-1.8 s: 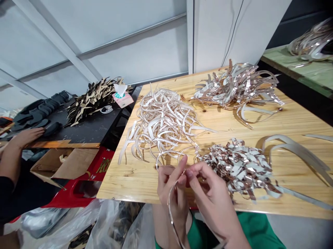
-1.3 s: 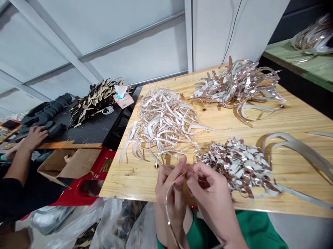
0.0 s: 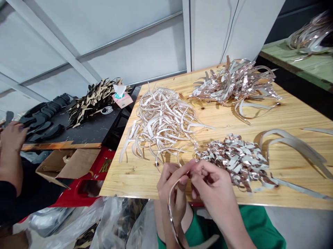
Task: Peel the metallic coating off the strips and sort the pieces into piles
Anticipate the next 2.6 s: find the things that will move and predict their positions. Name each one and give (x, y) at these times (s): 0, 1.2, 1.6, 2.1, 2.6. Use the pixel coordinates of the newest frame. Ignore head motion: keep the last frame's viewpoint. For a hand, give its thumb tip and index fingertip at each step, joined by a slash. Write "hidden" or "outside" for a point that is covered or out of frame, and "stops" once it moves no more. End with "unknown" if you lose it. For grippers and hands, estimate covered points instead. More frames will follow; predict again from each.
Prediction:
metallic-coated strip: (170, 199) (155, 194) (153, 196) (160, 164) (181, 185)
left hand: (186, 178)/(192, 162) (172, 173)/(182, 162) (170, 178)/(182, 164) (172, 174)/(177, 193) (182, 196)/(183, 213)
right hand: (189, 172)/(196, 185) (184, 177)/(187, 185) (179, 179)/(179, 190) (183, 189)/(183, 206) (181, 207)/(200, 224)

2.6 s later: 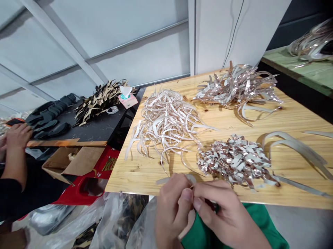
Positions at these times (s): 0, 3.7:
metallic-coated strip: (187, 180) (193, 175)
right hand: (188, 199)/(206, 216) (221, 161)/(222, 183)

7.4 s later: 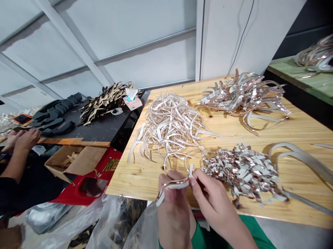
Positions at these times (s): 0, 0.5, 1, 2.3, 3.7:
metallic-coated strip: (174, 185) (175, 183) (186, 181) (194, 181) (184, 178)
right hand: (191, 180)/(196, 195) (195, 179)/(201, 196) (207, 169)/(208, 192) (229, 177)/(219, 184) (206, 174)/(199, 182)

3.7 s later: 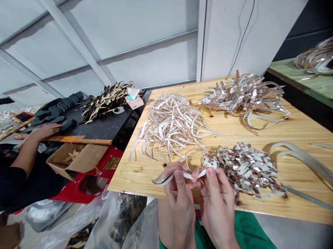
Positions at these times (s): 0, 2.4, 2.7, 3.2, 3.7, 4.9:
metallic-coated strip: (185, 175) (177, 164) stops
metallic-coated strip: (307, 198) (276, 216) (259, 215) outside (192, 242) (158, 202)
right hand: (207, 170)/(200, 177) (317, 220)/(318, 225) (255, 231)/(256, 230) outside (229, 220)/(218, 232) (189, 169)/(184, 176)

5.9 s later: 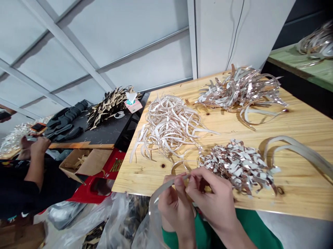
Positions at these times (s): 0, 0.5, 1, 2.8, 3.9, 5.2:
metallic-coated strip: (154, 198) (157, 188) (167, 187) (189, 187) (186, 189) (178, 186)
left hand: (179, 176)/(186, 178) (176, 176)/(181, 180) (187, 189)/(188, 197) (183, 180)/(193, 194) (178, 178)/(190, 195) (176, 178)/(191, 190)
right hand: (192, 179)/(190, 185) (187, 179)/(182, 185) (190, 196)/(192, 206) (198, 179)/(201, 198) (210, 162)/(214, 183) (196, 173)/(203, 193)

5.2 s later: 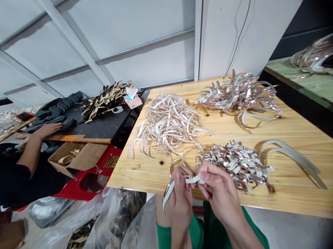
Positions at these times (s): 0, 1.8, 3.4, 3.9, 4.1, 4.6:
metallic-coated strip: (180, 181) (175, 183) (164, 203) (168, 205) (165, 197) (169, 192)
left hand: (178, 172)/(191, 185) (176, 172)/(189, 192) (154, 194)/(174, 216) unknown
right hand: (197, 169)/(204, 188) (194, 166)/(200, 182) (184, 197)/(177, 202) (190, 186)/(185, 196) (189, 188)/(187, 198) (188, 188)/(191, 203)

